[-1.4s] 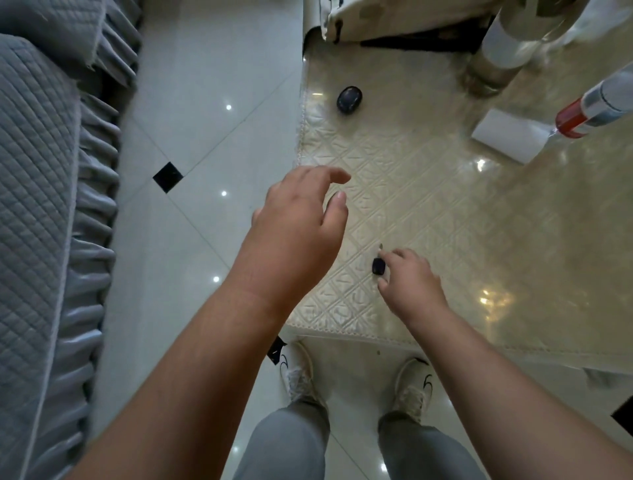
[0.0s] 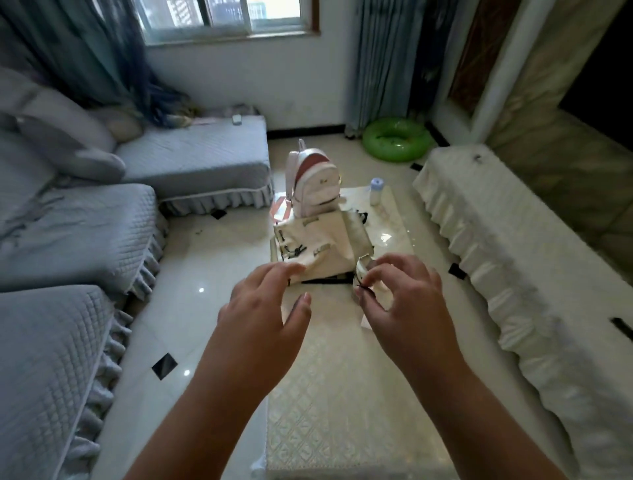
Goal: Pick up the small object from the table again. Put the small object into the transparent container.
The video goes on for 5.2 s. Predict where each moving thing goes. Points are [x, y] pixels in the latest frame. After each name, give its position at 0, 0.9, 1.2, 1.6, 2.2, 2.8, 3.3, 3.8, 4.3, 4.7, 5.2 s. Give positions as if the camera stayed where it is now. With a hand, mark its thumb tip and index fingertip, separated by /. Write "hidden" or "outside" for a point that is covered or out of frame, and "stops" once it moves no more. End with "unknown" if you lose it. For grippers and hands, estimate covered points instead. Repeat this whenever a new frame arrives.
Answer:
small key with black head: [358, 284] [544, 352] [583, 432] outside hidden hidden outside outside outside outside outside
left hand: [309, 296]/[307, 263] [439, 339]/[439, 289] [491, 386]/[495, 335] outside outside outside outside outside outside outside outside
right hand: [358, 290]/[363, 285] [528, 346]/[538, 340] [598, 432]/[610, 435] outside unknown

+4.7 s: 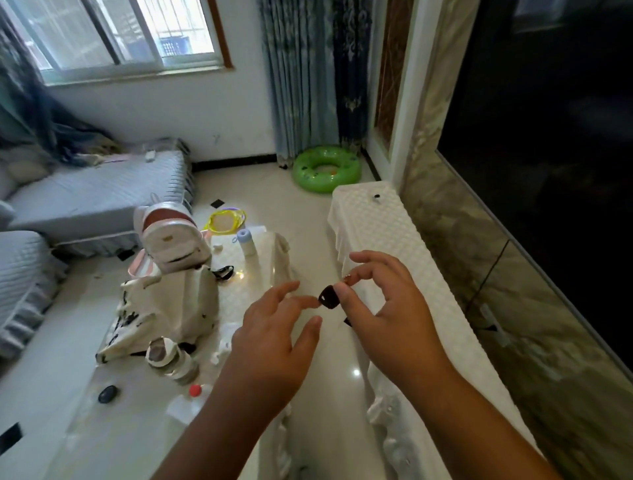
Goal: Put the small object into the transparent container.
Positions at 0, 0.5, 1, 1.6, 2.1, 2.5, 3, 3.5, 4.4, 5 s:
small key with black head: [330, 296] [314, 188] [288, 147] [297, 114] [300, 95] [319, 83] [351, 68] [376, 70] [390, 133] [387, 169]
left hand: [320, 318]/[322, 298] [309, 199]/[310, 194] [288, 150]/[288, 148] [297, 116]/[298, 114] [303, 97]/[302, 97] [322, 87]/[321, 86] [353, 73]/[353, 73] [378, 77]/[378, 77] [391, 138]/[391, 136] [389, 172]/[388, 173]
right hand: [336, 285]/[342, 285] [325, 184]/[328, 186] [317, 148]/[333, 139] [318, 104]/[323, 98] [320, 89]/[326, 85] [338, 85]/[345, 83] [369, 71]/[376, 70] [392, 77]/[403, 77] [394, 138]/[404, 141] [394, 163]/[404, 166]

